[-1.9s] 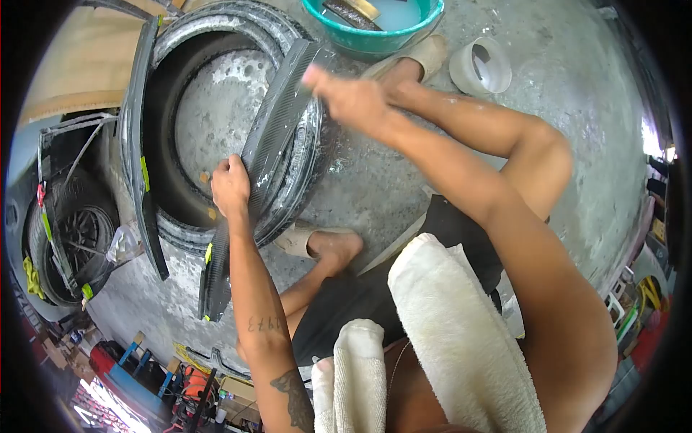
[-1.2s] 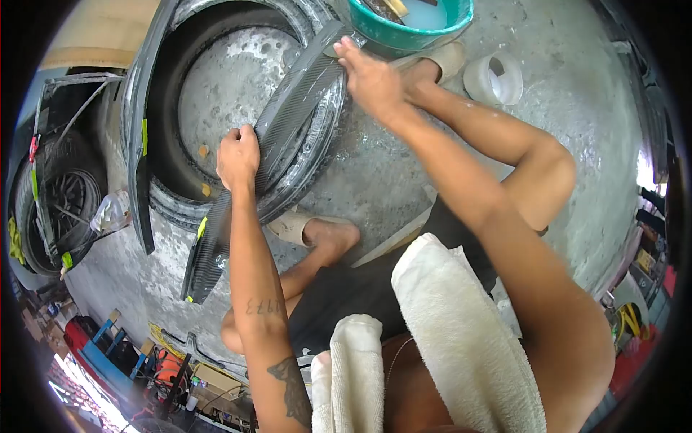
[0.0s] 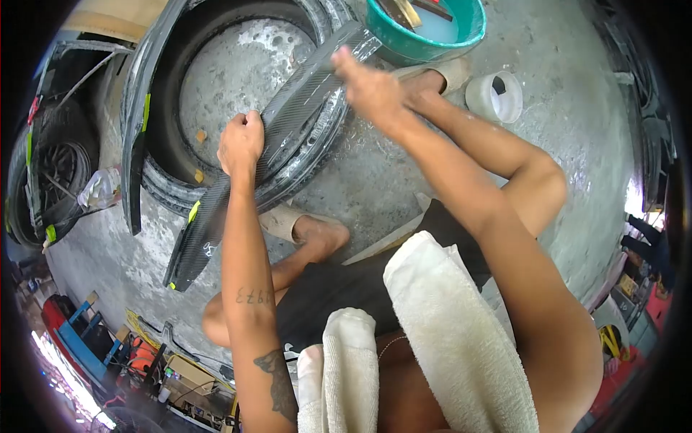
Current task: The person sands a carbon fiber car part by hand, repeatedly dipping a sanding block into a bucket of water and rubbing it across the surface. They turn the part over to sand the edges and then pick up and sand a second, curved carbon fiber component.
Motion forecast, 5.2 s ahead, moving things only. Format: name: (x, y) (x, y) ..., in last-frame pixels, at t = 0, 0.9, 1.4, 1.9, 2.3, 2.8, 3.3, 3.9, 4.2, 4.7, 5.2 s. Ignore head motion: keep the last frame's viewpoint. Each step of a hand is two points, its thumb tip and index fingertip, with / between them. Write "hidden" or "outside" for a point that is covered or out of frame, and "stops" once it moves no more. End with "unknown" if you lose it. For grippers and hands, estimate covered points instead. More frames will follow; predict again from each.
long carbon fiber trim panel: (267, 130) (263, 141) (249, 168) (249, 166) (253, 157) stops
small gray sanding pad: (336, 63) (352, 58) (356, 32) (361, 51) (355, 37) (354, 36) (343, 58) (326, 79) (325, 80) (345, 44) (321, 88)
right hand: (347, 68)/(339, 50) (362, 58)/(357, 41) (366, 45)/(362, 31) (366, 50)/(362, 35) (359, 46)/(357, 33) (359, 44)/(358, 30) (353, 63)/(346, 46) (343, 80)/(332, 61) (342, 75)/(336, 60) (347, 57)/(343, 43) (338, 81)/(333, 68)

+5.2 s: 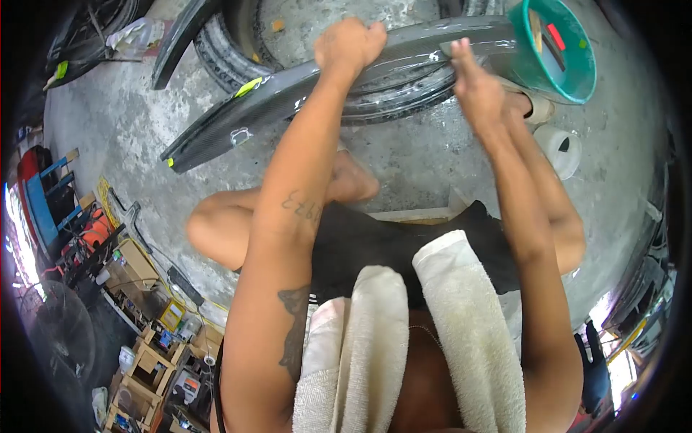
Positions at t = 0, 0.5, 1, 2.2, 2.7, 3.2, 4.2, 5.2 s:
long carbon fiber trim panel: (346, 65) (345, 66) (344, 68) (332, 77) (345, 63) (344, 67) (334, 77) (336, 75)
small gray sanding pad: (448, 49) (502, 27) (462, 45) (505, 25) (479, 39) (475, 39) (467, 38) (458, 46)
right hand: (469, 54)/(469, 40) (500, 38)/(503, 28) (478, 52)/(479, 39) (499, 36)/(503, 27) (481, 51)/(482, 44) (492, 49)/(492, 37) (476, 50)/(476, 35) (472, 53)/(471, 37)

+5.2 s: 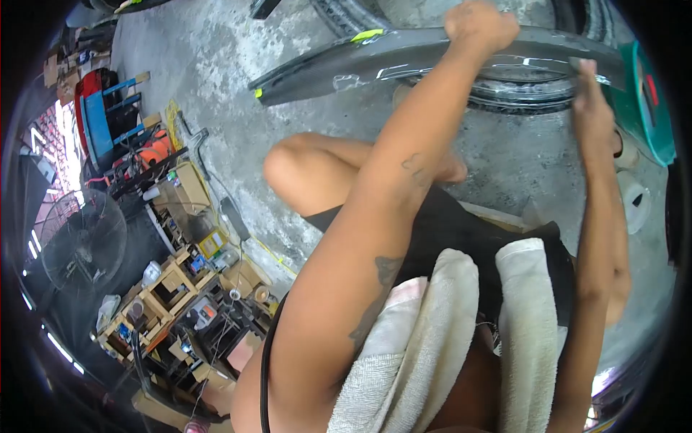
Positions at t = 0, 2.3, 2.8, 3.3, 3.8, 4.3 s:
long carbon fiber trim panel: (454, 51) hidden (411, 19) (459, 30) (480, 31) (494, 30)
small gray sanding pad: (576, 64) hidden hidden hidden (603, 50) hidden

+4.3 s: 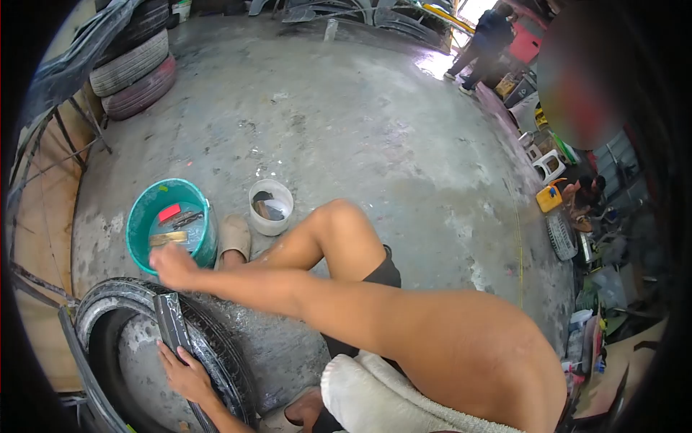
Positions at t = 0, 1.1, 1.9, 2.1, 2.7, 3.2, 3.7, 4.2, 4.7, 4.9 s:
long carbon fiber trim panel: (195, 384) (211, 408) stops
small gray sanding pad: hidden hidden hidden (184, 346) (180, 320) (175, 309) (193, 359) (169, 322) (171, 335) (171, 334)
left hand: (176, 349)/(156, 339) (178, 325)/(152, 324) (214, 417)/(193, 418) (197, 416)/(203, 422) (196, 416)/(206, 424) (195, 415)/(206, 425) stops
right hand: (155, 265)/(156, 266) (158, 258)/(151, 261) (197, 337)/(178, 334) (198, 351)/(184, 347) (191, 328)/(179, 319) (189, 318)/(176, 308) (196, 342)/(185, 343) (184, 327)/(169, 326) (180, 332)/(171, 334) (176, 332)/(168, 328)

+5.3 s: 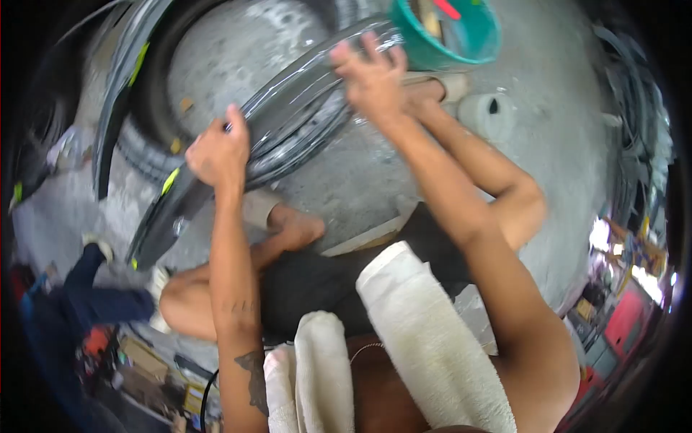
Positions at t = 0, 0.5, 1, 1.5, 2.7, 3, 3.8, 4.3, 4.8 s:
long carbon fiber trim panel: (247, 128) (230, 147) (230, 147) (235, 148) (234, 150) (231, 151) (231, 148) (231, 148) (237, 145)
small gray sanding pad: (333, 58) (357, 40) (293, 86) (235, 141) hidden hidden hidden hidden hidden
left hand: (233, 109)/(225, 128) (112, 265)/(109, 265) (148, 210)/(124, 213) (172, 195)/(155, 205) (173, 195)/(154, 198) stops
right hand: (351, 68)/(336, 50) (366, 50)/(354, 33) (269, 131)/(261, 114) (259, 141)/(242, 129) (248, 147)/(234, 138) (296, 91)/(286, 78) (321, 71)/(313, 58) (296, 100)/(289, 86) (257, 138)/(246, 133)

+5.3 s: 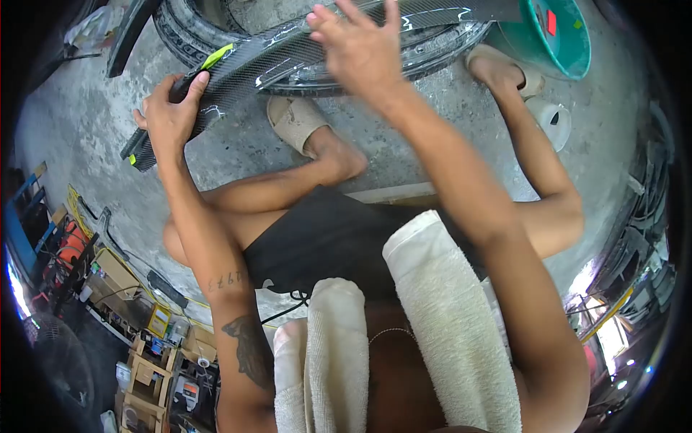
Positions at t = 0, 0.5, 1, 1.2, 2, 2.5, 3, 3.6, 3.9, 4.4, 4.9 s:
small gray sanding pad: hidden hidden (512, 69) (512, 70) (491, 72) (297, 42) (334, 32) (302, 41) (348, 33) (339, 36) hidden
left hand: (208, 76)/(181, 78) (209, 77)/(180, 78) (373, 69)/(322, 26) (434, 60)/(381, 11) (372, 65)/(327, 27) (296, 67)/(278, 45) (299, 64)/(282, 46) (301, 66)/(279, 47) (302, 65)/(279, 48) (301, 66)/(280, 48) (296, 67)/(291, 39)
right hand: (338, 30)/(326, 18) (342, 46)/(325, 30) (515, 58)/(500, 48) (533, 69)/(512, 59) (499, 64)/(490, 52) (338, 39)/(309, 35) (366, 32)/(344, 24) (340, 51)/(317, 46) (371, 44)/(354, 37) (362, 43)/(341, 34) (427, 20)/outside

